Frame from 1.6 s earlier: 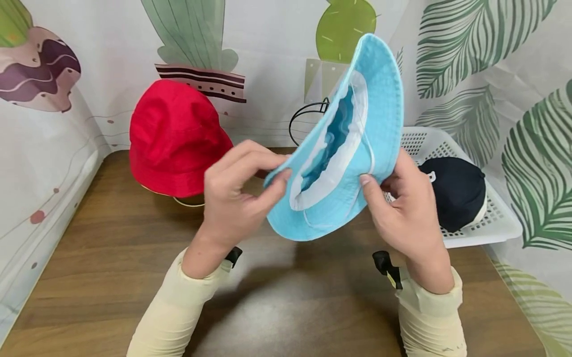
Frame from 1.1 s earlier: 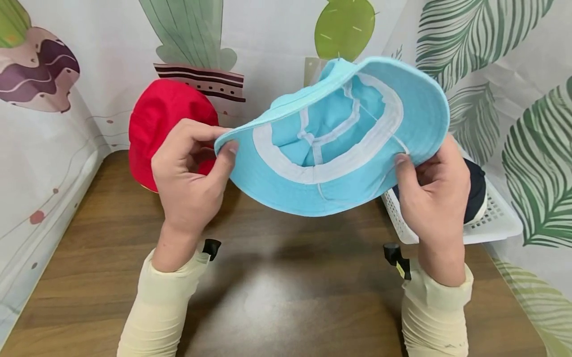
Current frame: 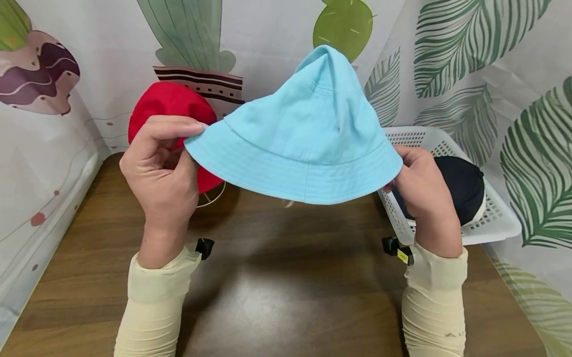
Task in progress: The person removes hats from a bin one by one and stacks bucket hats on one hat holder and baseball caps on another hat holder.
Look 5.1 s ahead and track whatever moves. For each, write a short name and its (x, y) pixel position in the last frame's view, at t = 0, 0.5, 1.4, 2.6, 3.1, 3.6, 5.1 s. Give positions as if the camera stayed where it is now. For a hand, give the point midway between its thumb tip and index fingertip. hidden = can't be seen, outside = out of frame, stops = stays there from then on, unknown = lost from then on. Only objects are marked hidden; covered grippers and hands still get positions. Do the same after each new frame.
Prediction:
light blue bucket hat: (304, 134) (300, 137) (282, 134) (215, 111) (175, 96) (163, 99) (177, 124)
left hand: (191, 128) (190, 133) (188, 119) (125, 100) (100, 97) (99, 104) (122, 132)
right hand: (368, 159) (374, 145) (356, 147) (291, 129) (253, 106) (234, 108) (230, 139)

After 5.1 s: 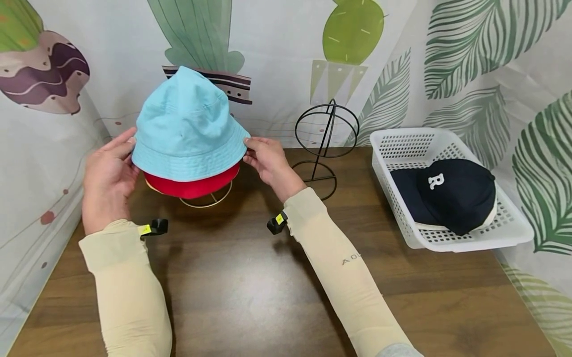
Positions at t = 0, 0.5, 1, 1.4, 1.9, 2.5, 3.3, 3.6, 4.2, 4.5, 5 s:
right hand: (238, 140) (236, 146) (235, 150) (236, 150) (242, 150) (248, 163) (290, 169) (322, 163) (404, 142) (456, 127) (491, 130)

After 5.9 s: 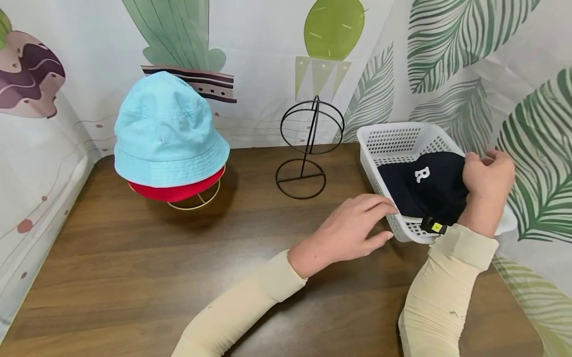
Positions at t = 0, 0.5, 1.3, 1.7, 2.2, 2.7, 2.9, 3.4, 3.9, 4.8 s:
navy baseball cap with white R: (432, 184) (432, 185) (433, 180) (434, 176) (436, 169) (438, 159) (441, 156) (443, 151) (442, 150) hidden
left hand: (386, 221) (396, 220) (397, 224) (396, 224) (396, 223) (396, 224) (397, 224) (396, 225) (395, 225) (365, 255)
right hand: (474, 151) (470, 160) (456, 159) (457, 150) unknown

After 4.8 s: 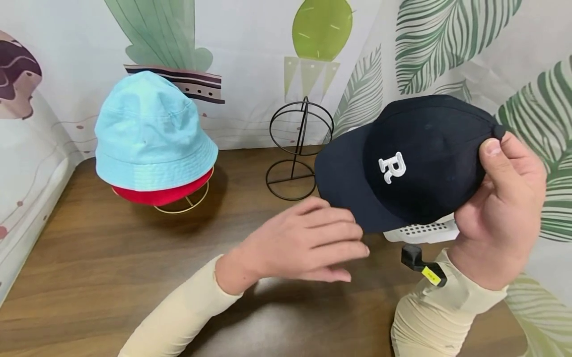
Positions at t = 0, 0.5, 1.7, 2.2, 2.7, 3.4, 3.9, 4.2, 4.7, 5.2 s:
navy baseball cap with white R: (414, 164) (399, 169) (366, 172) (363, 167) (355, 136) (346, 132) (347, 131) (343, 134) (347, 138) (347, 136)
left hand: (354, 257) (323, 197) (309, 192) (293, 189) (280, 171) (280, 166) (274, 161) (271, 160) (272, 161) (277, 166)
right hand: (468, 131) (452, 133) (416, 134) unknown

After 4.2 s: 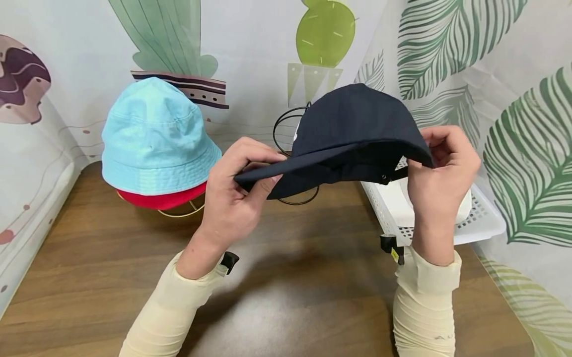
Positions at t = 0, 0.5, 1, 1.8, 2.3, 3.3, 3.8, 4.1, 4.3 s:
navy baseball cap with white R: (347, 139) (351, 143) (350, 142) (330, 123) (339, 149) (334, 157) (324, 161) (320, 153) (316, 145)
left hand: (276, 165) (277, 166) (282, 171) (301, 171) (333, 203) (259, 136) (258, 127) (256, 120) (257, 118)
right hand: (412, 142) (420, 142) (396, 146) (392, 142) (384, 137) (387, 133) (369, 129) (364, 118) (357, 112)

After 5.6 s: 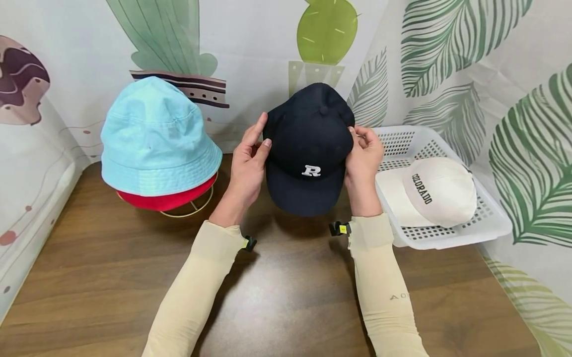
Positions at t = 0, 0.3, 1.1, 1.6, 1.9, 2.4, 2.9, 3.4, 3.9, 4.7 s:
left hand: (262, 128) (262, 130) (260, 130) (261, 134) (262, 140) (260, 140) (259, 139) (259, 139) (258, 142) (251, 135)
right hand: (342, 130) (338, 134) (339, 136) (338, 135) (334, 142) (335, 143) (334, 141) (334, 141) (335, 140) (349, 133)

